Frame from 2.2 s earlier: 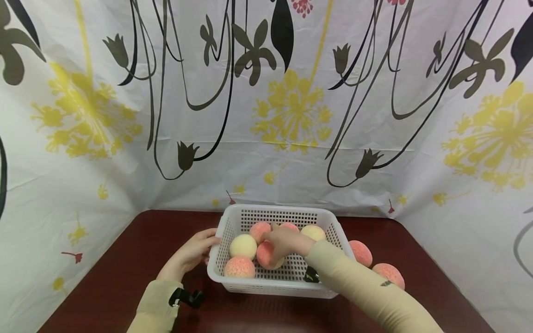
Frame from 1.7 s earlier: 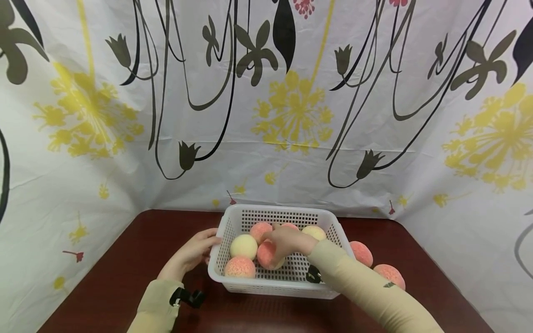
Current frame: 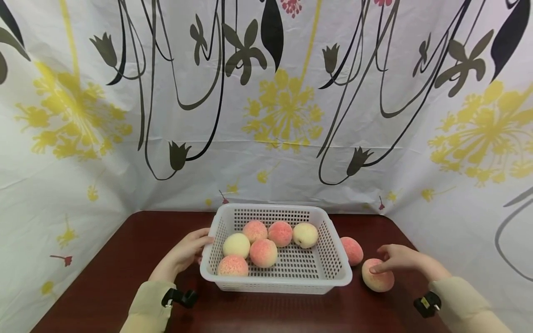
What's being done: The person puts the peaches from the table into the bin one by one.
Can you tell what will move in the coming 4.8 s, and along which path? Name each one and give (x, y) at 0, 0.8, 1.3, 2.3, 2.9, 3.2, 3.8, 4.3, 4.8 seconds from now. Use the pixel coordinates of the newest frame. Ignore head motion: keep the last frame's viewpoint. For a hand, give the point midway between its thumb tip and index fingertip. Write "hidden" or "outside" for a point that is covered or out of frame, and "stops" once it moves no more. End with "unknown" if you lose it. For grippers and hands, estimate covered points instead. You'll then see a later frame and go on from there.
pale pink and yellow peach: (377, 275) (378, 275) (378, 275) (387, 261) (374, 236) (361, 229) (327, 227) (309, 242) (298, 255)
right hand: (381, 261) (376, 269) (375, 271) (383, 258) (370, 234) (358, 226) (323, 222) (311, 239) (299, 250)

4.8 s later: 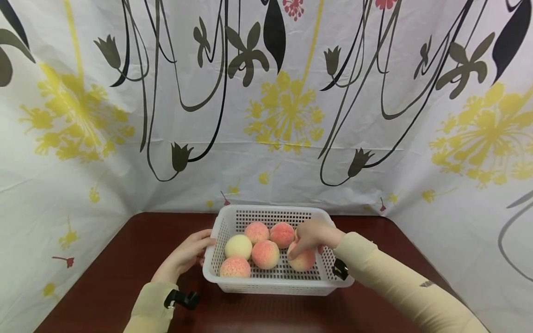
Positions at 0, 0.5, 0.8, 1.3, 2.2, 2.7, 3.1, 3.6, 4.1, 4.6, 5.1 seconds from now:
pale pink and yellow peach: (301, 256) (294, 263) (290, 268) (289, 271) stops
right hand: (302, 251) (293, 257) (288, 260) (286, 265) (288, 269) (286, 267) (287, 265) (290, 267) (291, 261) (328, 218) (355, 238)

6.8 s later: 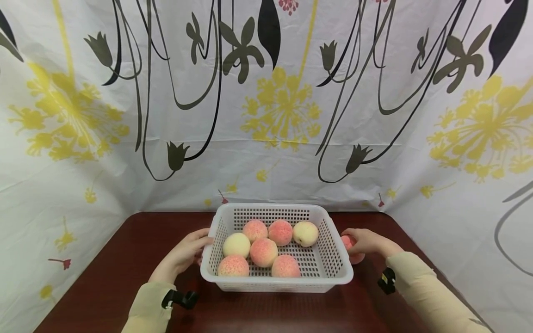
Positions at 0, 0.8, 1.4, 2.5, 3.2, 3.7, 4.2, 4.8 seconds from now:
reddish pink peach: (351, 249) (359, 220) (324, 216) (306, 247) (304, 250) (304, 253) (304, 254) hidden
right hand: (347, 244) (357, 213) (323, 211) (306, 245) (305, 249) stops

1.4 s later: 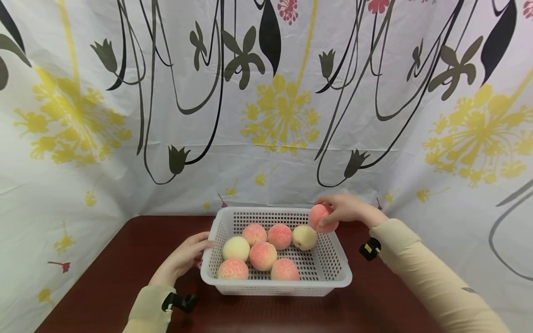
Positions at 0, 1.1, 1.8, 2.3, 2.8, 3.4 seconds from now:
reddish pink peach: (323, 218) (306, 249) (304, 253) (304, 256) (304, 257) hidden
right hand: (322, 214) (305, 248) (304, 252) stops

